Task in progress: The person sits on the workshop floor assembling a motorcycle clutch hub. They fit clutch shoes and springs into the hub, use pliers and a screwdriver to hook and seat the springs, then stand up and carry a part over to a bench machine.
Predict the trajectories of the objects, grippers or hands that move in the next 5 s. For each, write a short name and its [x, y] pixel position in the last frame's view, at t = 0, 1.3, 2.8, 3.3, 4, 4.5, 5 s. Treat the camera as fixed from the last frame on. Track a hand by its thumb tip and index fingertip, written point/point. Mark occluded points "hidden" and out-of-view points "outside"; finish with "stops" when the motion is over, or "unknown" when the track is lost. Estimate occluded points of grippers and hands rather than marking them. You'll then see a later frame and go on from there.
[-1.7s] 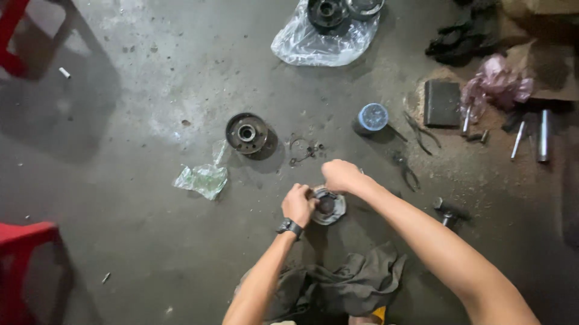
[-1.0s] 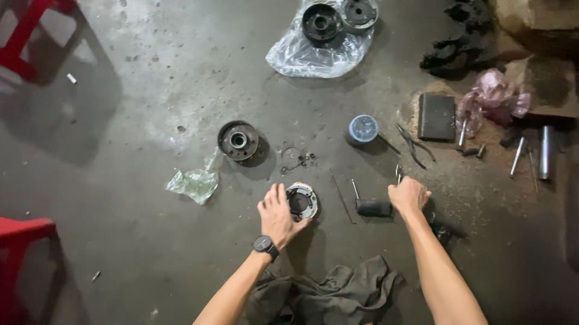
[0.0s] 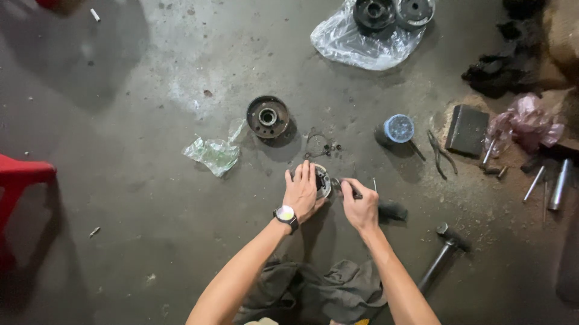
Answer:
dark-handled combination pliers: [345, 188] [345, 186] [342, 189] [338, 191] [332, 186] [355, 183] [415, 181]
left hand: [325, 201]/[311, 164] [327, 201]/[313, 164] [325, 201]/[305, 163] [314, 194]/[321, 175] [318, 204]/[306, 164] [321, 202]/[309, 163] [306, 199]/[302, 168]
right hand: [345, 181]/[343, 179] [339, 176]/[337, 174] [334, 181]/[331, 176] [338, 183]/[334, 180] [325, 180]/[325, 178] [351, 173]/[349, 176] [379, 159]/[385, 153]

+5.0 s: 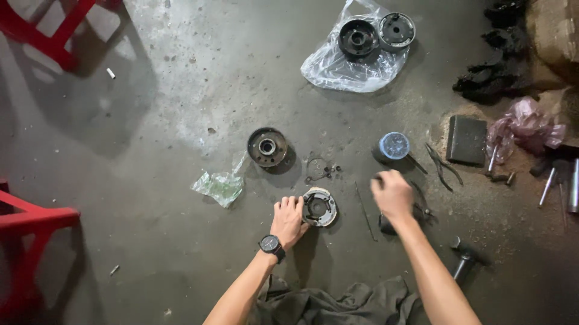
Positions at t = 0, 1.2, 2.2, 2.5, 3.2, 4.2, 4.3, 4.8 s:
thin metal retaining ring plate: [317, 169] [318, 166] [373, 160] [325, 205] [324, 204] [318, 201] [319, 201] [355, 202]
left hand: [307, 226]/[301, 197] [308, 224]/[301, 196] [304, 213]/[297, 197] [293, 203]/[297, 202] [294, 200]/[294, 200] [302, 198]/[306, 200] [301, 199]/[305, 201] [290, 199]/[291, 199]
right hand: [374, 182]/[380, 175] [326, 159]/[332, 151] [389, 165]/[398, 158] [340, 200]/[344, 193] [339, 200]/[344, 196] [334, 207]/[338, 200] [334, 207]/[338, 200] [360, 197]/[357, 196]

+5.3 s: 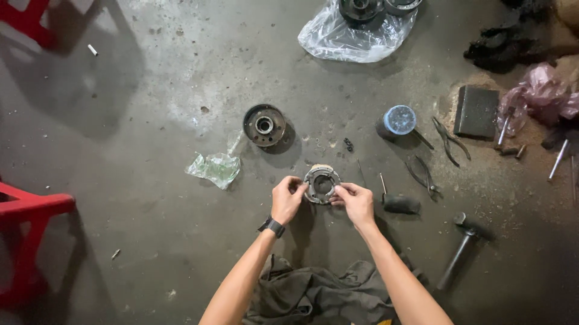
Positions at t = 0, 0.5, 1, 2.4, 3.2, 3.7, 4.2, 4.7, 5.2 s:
dark-handled combination pliers: [423, 178] [423, 178] [423, 178] [497, 182] [345, 169] [326, 175] [327, 175] [344, 173] [359, 194]
left hand: [305, 184]/[300, 182] [309, 186]/[302, 183] [309, 187]/[300, 184] [316, 140]/[322, 135] [316, 152]/[316, 151] [313, 166]/[311, 163] [317, 168]/[313, 164] [296, 164]/[293, 158] [290, 181]/[296, 170]
right hand: [338, 187]/[335, 185] [334, 186]/[333, 188] [335, 185]/[341, 186] [480, 185]/[481, 182] [343, 174]/[343, 186] [322, 177]/[328, 185] [325, 175]/[330, 187] [341, 176]/[340, 179] [351, 195]/[345, 201]

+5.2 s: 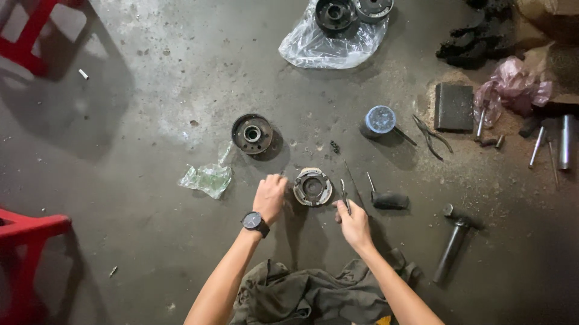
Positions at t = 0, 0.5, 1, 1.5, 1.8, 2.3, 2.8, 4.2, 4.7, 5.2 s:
round clutch shoe assembly: [312, 187] [313, 189] [318, 188] [321, 181] [321, 185] [320, 184] [320, 185] [322, 185] [328, 185] [327, 186]
dark-handled combination pliers: [346, 200] [328, 223] [328, 216] [333, 207] [333, 211] [331, 210] [329, 212] [331, 211] [351, 220] [343, 209]
thin metal retaining ring plate: [312, 187] hidden hidden hidden hidden hidden hidden hidden [328, 185] [328, 186]
left hand: [281, 192]/[286, 182] [307, 210]/[317, 168] [312, 212]/[320, 166] [268, 188]/[266, 185] [289, 192]/[284, 191] [297, 189]/[298, 184] [316, 197]/[315, 193] [315, 202]/[318, 192] [314, 208]/[318, 196] [312, 209]/[320, 197]
right hand: [340, 202]/[335, 208] [327, 228]/[335, 240] [321, 219]/[329, 225] [326, 210]/[335, 221] [326, 214]/[334, 223] [324, 215]/[332, 223] [324, 217]/[330, 222] [327, 215]/[332, 222] [345, 209]/[345, 216] [339, 199]/[343, 209]

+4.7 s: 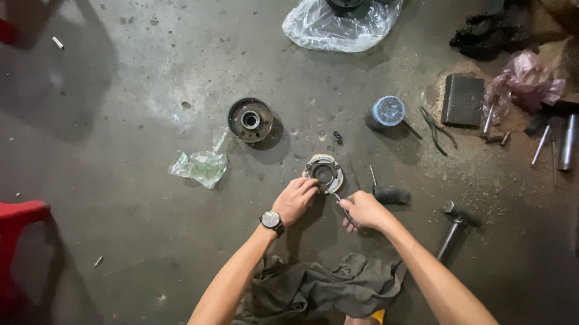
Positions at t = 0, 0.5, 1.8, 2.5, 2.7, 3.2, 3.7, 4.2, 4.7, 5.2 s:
dark-handled combination pliers: [347, 213] [340, 201] [341, 200] [345, 193] [346, 191] [350, 186] [342, 174] [356, 158] [313, 170] [313, 172]
left hand: [310, 200]/[316, 188] [309, 201]/[318, 189] [308, 204]/[318, 191] [310, 207]/[320, 194] [310, 208]/[321, 196] [290, 186]/[293, 176] [306, 131]/[308, 125] [305, 133]/[301, 132] [301, 161]/[301, 157] [305, 170]/[303, 165]
right hand: [342, 201]/[341, 208] [337, 191]/[340, 202] [333, 189]/[338, 201] [344, 204]/[344, 203] [336, 197]/[339, 195] [343, 188]/[349, 183] [335, 179]/[331, 180] [347, 163]/[342, 162] [314, 173]/[319, 184] [314, 178]/[320, 188]

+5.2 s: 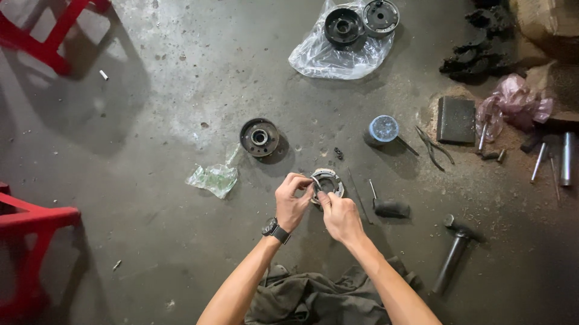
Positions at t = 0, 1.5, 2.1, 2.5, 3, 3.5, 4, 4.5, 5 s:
dark-handled combination pliers: [320, 189] [357, 212] [341, 217] stops
left hand: [312, 185]/[310, 180] [324, 208]/[340, 171] [317, 214]/[332, 173] [316, 209]/[335, 176] [287, 187]/[285, 181] [280, 187]/[277, 184] [293, 198]/[294, 193] [328, 201]/[324, 199] [329, 203]/[326, 200]
right hand: [320, 193]/[327, 204] [355, 215]/[352, 226] [339, 220]/[345, 226] [333, 221]/[338, 225] [334, 214]/[341, 226] [338, 215]/[343, 229] [336, 216]/[342, 229] stops

